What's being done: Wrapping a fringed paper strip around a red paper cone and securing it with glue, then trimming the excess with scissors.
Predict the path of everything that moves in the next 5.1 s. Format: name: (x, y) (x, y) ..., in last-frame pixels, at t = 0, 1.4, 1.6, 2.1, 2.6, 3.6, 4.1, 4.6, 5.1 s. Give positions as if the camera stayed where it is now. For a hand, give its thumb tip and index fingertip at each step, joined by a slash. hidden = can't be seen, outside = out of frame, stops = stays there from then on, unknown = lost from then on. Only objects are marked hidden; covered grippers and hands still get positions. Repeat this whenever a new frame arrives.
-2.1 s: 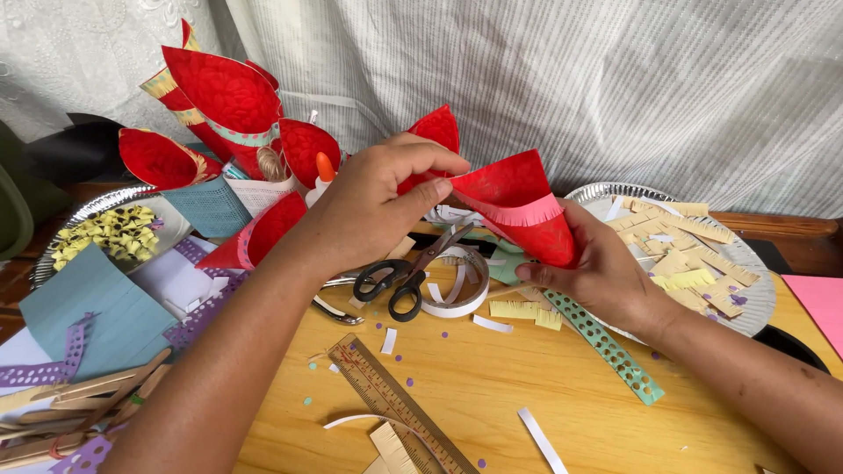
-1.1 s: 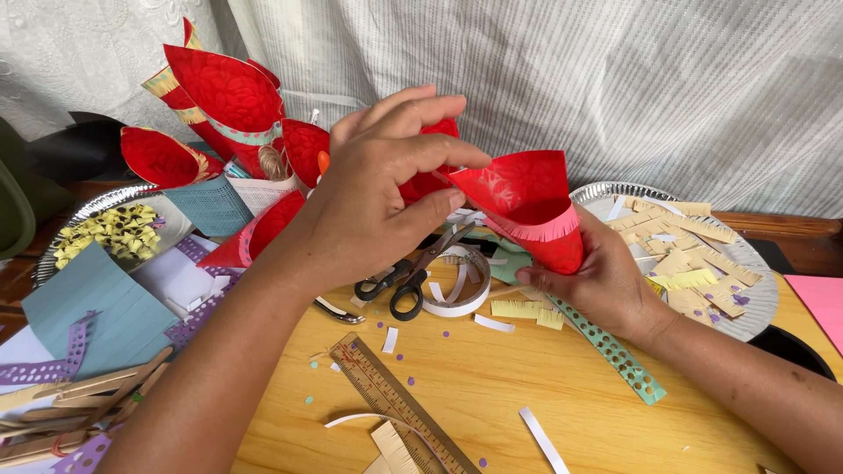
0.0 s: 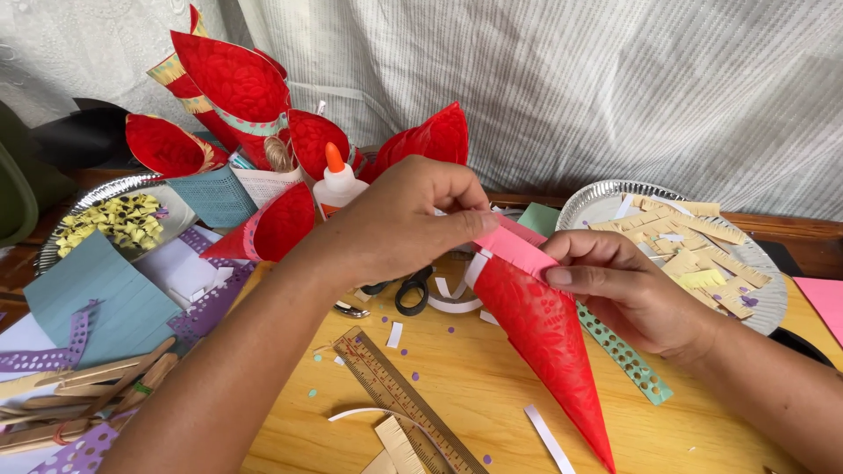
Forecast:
red paper cone with pink fringe: (547, 332) (578, 360) (578, 365) (582, 349) (578, 355) (584, 370) (586, 370) stops
left hand: (496, 217)/(489, 236) (523, 256)/(537, 235) (564, 289)/(569, 272) (550, 249)/(536, 244) (530, 256)/(531, 265) (529, 272)/(524, 275) (529, 273)/(515, 285) (531, 280)/(523, 285) (521, 274)/(507, 286)
right hand: (551, 278)/(536, 280) (555, 289)/(538, 279) (558, 281)/(553, 239) (552, 276)/(562, 237) (572, 276)/(565, 273) (564, 284)/(561, 284) (568, 287)/(563, 291) (565, 288)/(559, 293) (555, 298)/(553, 302)

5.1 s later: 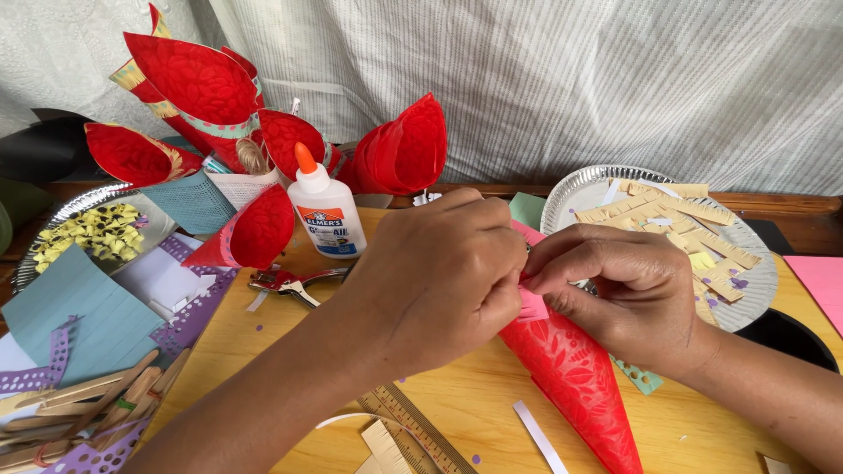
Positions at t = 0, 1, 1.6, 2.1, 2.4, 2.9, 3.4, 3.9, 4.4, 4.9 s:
red paper cone with pink fringe: (573, 369) (567, 363) (558, 365) (555, 357) (557, 361) (549, 358) (556, 359) (530, 369) (535, 363) (530, 356)
left hand: (501, 267)/(486, 281) (499, 271)/(485, 279) (506, 275)/(501, 276) (514, 263)/(512, 280) (516, 267)/(510, 271) (519, 270)/(504, 279) (505, 276)/(498, 266) (501, 275)/(498, 276) (499, 286)/(503, 264) (497, 272)/(517, 268)
right hand: (537, 290)/(535, 295) (540, 281)/(537, 283) (532, 291)/(533, 289) (538, 277)/(563, 257) (535, 281)/(565, 237) (534, 281)/(538, 273) (540, 277)/(533, 279) (533, 287)/(541, 290) (541, 286)/(522, 284) (546, 281)/(539, 272)

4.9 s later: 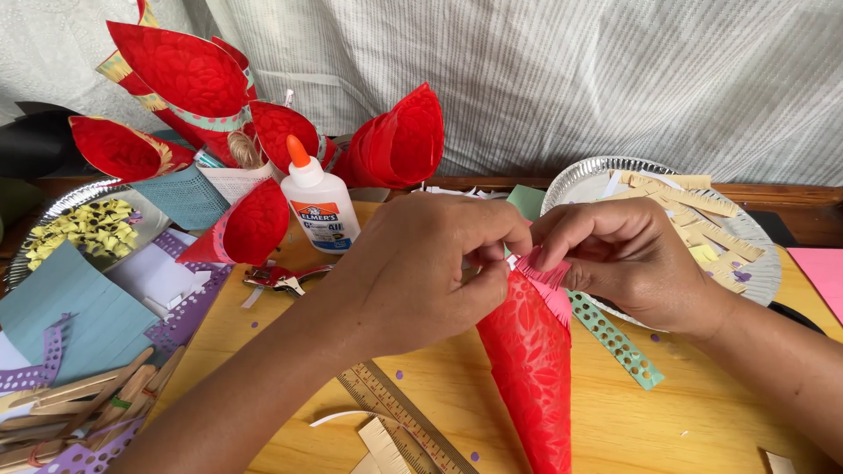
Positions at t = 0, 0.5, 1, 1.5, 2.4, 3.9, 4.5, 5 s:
red paper cone with pink fringe: (532, 355) (547, 362) (549, 369) (552, 360) (584, 343) (576, 373) (571, 405) (520, 361)
black-handled scissors: (357, 270) (357, 270) (357, 270) (357, 270) (357, 270) (403, 259) (393, 264) (425, 266)
left hand: (498, 269)/(518, 265) (499, 266)/(491, 277) (503, 259)/(493, 269) (454, 276)/(427, 284) (531, 286)/(513, 305) (388, 284)/(371, 267) (378, 292)/(372, 257) (456, 275)/(458, 248)
right hand: (548, 278)/(541, 269) (544, 289)/(538, 286) (537, 293)/(530, 293) (541, 281)/(533, 233) (555, 257)/(537, 194) (521, 288)/(517, 232) (536, 341)/(495, 300) (543, 267)/(515, 245)

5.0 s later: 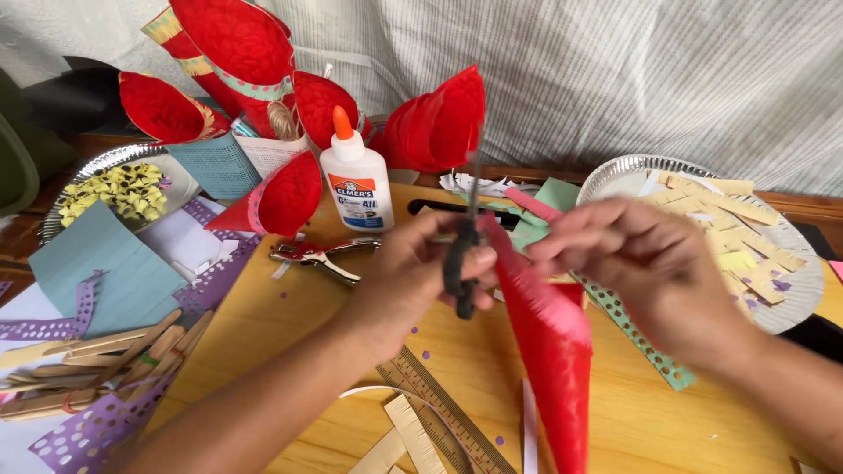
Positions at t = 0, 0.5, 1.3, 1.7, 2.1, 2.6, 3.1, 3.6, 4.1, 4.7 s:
red paper cone with pink fringe: (553, 345) (580, 344) (572, 363) (572, 363) (572, 363) (573, 387) (553, 365) (524, 286) (565, 216) (540, 255)
black-handled scissors: (466, 244) (460, 233) (505, 302) (504, 303) (477, 263) (495, 276) (483, 267) (425, 217) (414, 192) (435, 291)
small white piece of tape: hidden (468, 155) (562, 231) (567, 240) (557, 178) (518, 201) (537, 185) hidden hidden (545, 172)
left hand: (493, 257)/(493, 231) (485, 267)/(478, 247) (492, 360)/(530, 311) (493, 355)/(526, 326) (493, 309)/(507, 261) (529, 325)/(520, 281) (513, 318)/(503, 265) (467, 257)/(442, 208) (437, 228)/(424, 191) (409, 311)/(406, 297)
right hand: (579, 255)/(554, 232) (550, 256)/(535, 233) (599, 220)/(550, 210) (616, 233)/(568, 243) (578, 246)/(557, 187) (529, 321)/(512, 196) (559, 290)/(536, 196) (527, 356)/(506, 212) (587, 304)/(559, 147) (579, 335)/(548, 177)

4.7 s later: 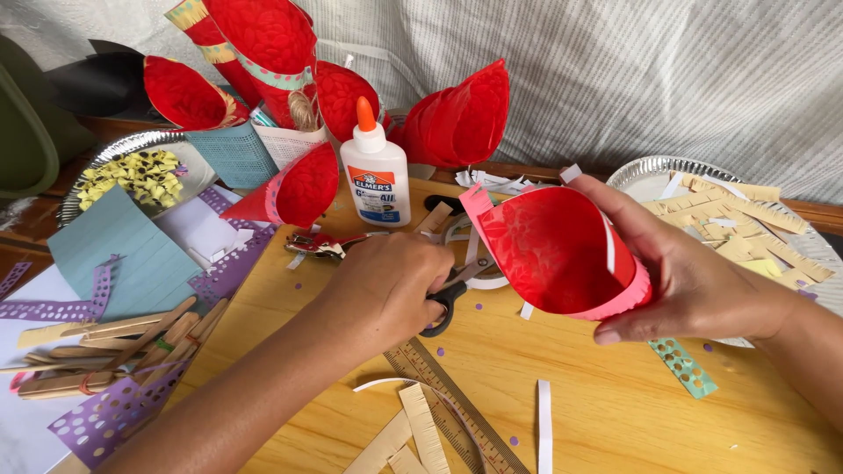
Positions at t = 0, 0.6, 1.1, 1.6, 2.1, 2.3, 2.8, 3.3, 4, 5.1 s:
red paper cone with pink fringe: (564, 257) (519, 333) (521, 317) (526, 306) (573, 234) (568, 237) (590, 245) (658, 310) (765, 454) (759, 455)
small white piece of tape: (570, 172) (482, 213) (510, 283) (485, 265) hidden hidden hidden hidden hidden hidden
left hand: (423, 309)/(421, 294) (486, 234)/(490, 237) (501, 273)/(495, 282) (476, 269)/(477, 273) (416, 246)/(422, 248) (425, 247)/(420, 256) (419, 266)/(421, 271) (460, 246)/(458, 252) (659, 351)/(618, 341) (729, 373)/(737, 379)
right hand: (599, 341)/(573, 178) (601, 313)/(515, 288) (614, 284)/(516, 269) (598, 281)/(532, 247) (601, 306)/(582, 291) (596, 308)/(576, 306) (620, 328)/(557, 290) (635, 408)/(638, 350) outside/(735, 302) (771, 387)/(787, 382)

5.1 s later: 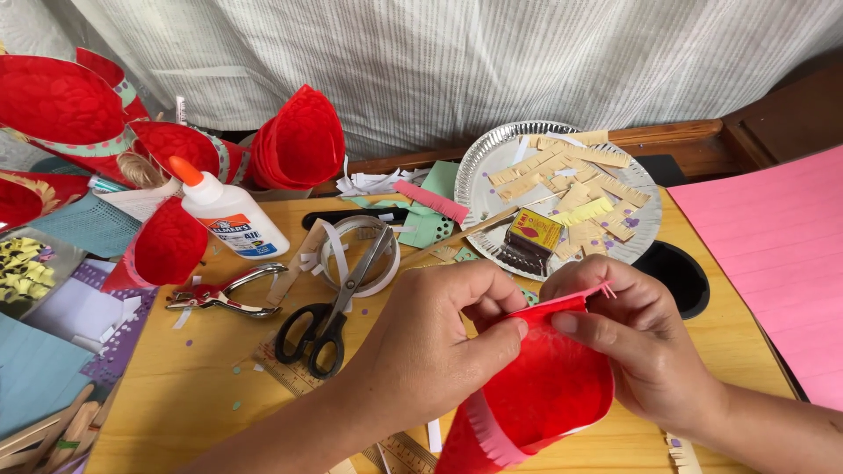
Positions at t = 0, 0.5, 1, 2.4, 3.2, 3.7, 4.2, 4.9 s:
red paper cone with pink fringe: (533, 384) (536, 395) (532, 394) (528, 391) (520, 386) (511, 378) (506, 377) (502, 375)
left hand: (517, 322)/(523, 326) (522, 323)/(530, 338) (517, 329)/(522, 342) (513, 318)/(516, 334) (504, 305)/(513, 331) (495, 317)/(506, 331) (501, 303)/(511, 328) (495, 301)/(502, 323)
right hand: (560, 320)/(569, 313) (548, 325)/(547, 322) (574, 305)/(541, 321) (541, 322)/(526, 313) (531, 321)/(522, 308) (534, 307)/(526, 301) (543, 304)/(530, 308) (536, 303)/(527, 295)

